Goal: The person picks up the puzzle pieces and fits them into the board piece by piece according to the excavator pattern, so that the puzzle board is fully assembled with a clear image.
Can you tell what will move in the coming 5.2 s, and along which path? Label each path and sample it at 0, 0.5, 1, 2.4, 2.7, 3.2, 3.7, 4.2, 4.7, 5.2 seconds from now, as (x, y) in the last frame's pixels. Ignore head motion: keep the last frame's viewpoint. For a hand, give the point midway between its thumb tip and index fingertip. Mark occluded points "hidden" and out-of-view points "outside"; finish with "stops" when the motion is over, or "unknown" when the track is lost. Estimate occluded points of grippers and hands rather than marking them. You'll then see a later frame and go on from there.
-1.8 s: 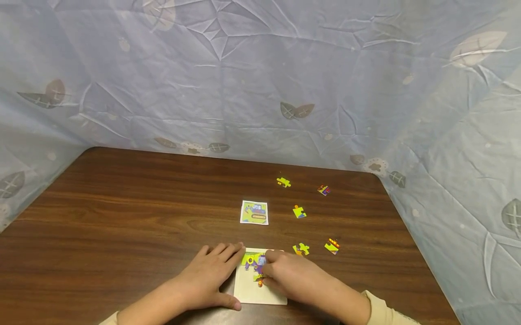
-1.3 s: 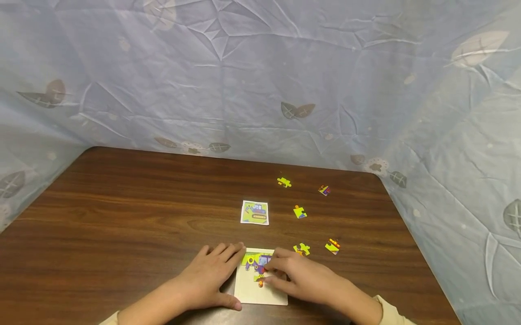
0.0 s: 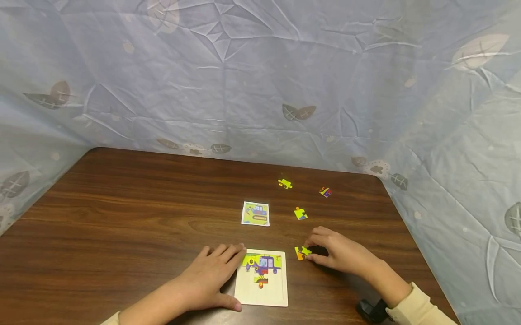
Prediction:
green puzzle piece with orange excavator bucket: (303, 253) (310, 244) (300, 243) (249, 273) (248, 273) (248, 273) (246, 273) stops
right hand: (304, 253) (312, 246) (304, 246) (254, 274) (254, 275) (254, 275) (250, 278) (245, 276) (248, 278) (249, 278)

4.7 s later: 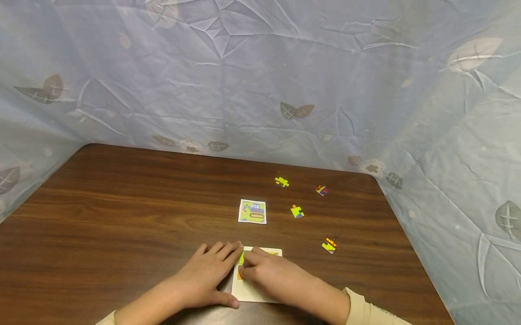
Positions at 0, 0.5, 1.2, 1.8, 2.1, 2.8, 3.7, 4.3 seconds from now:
green puzzle piece with blue corner: (297, 211) (297, 211) (297, 212) (297, 212) (298, 213) (302, 208) (285, 229) (258, 264)
right hand: (245, 276) (246, 276) (295, 215) (299, 212) (299, 214) (304, 211) (289, 232) (262, 264)

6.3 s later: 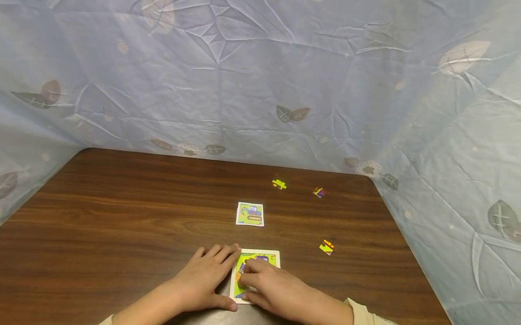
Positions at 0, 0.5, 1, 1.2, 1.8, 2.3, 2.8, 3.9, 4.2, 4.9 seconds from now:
purple puzzle piece with yellow stripes: (319, 192) (319, 192) (319, 192) (319, 192) (319, 192) (320, 193) (318, 190) (321, 196) (325, 191) (327, 186)
right hand: (239, 292) (242, 289) (243, 288) (244, 290) (280, 239) (317, 200) (317, 191) (321, 198) (326, 194) (331, 190)

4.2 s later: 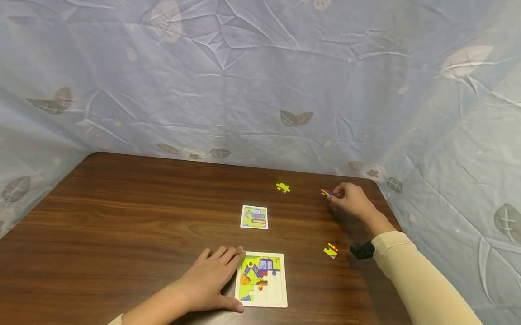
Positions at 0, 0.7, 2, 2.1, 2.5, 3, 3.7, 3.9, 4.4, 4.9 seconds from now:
purple puzzle piece with yellow stripes: (329, 194) (332, 189) (284, 265) (281, 270) (275, 278) stops
right hand: (330, 197) (335, 192) (291, 267) (288, 273) (279, 280) (278, 279) (272, 278) (272, 281) (271, 279) (294, 203)

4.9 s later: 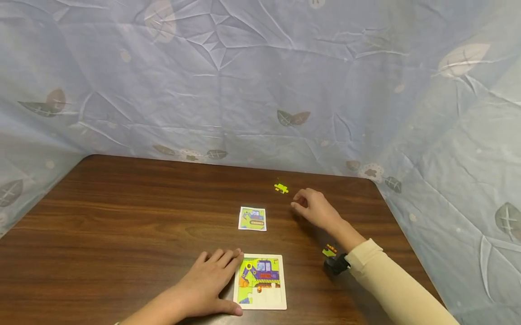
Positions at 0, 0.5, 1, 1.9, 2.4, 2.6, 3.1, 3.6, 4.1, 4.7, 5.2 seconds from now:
lime green puzzle piece with dark track end: (282, 188) (281, 187) (288, 195) (289, 199) (290, 200) (289, 202) (299, 192) (301, 198) (290, 221) (274, 263) (262, 296)
right hand: (292, 204) (283, 190) (290, 201) (290, 199) (291, 202) (293, 203) (302, 195) (304, 202) (294, 225) (277, 265) (267, 297)

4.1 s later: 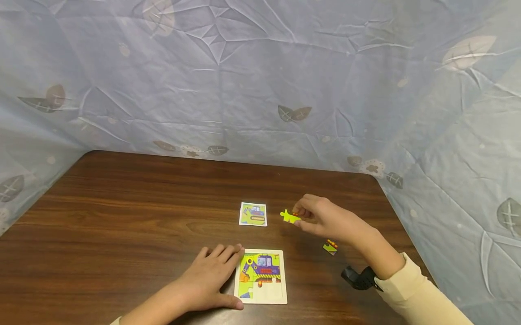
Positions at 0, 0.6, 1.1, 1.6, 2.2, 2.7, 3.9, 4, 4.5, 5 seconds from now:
lime green puzzle piece with dark track end: (291, 217) (274, 258) (262, 292) stops
green puzzle piece with red-orange track: (331, 247) (331, 247) (331, 247) (331, 247) (331, 247) (331, 247) (331, 246) (331, 246) (332, 244) (339, 232)
right hand: (295, 221) (277, 260) (267, 292) (262, 293) (261, 293) (258, 303) (332, 252) (332, 250) (334, 248) (341, 238)

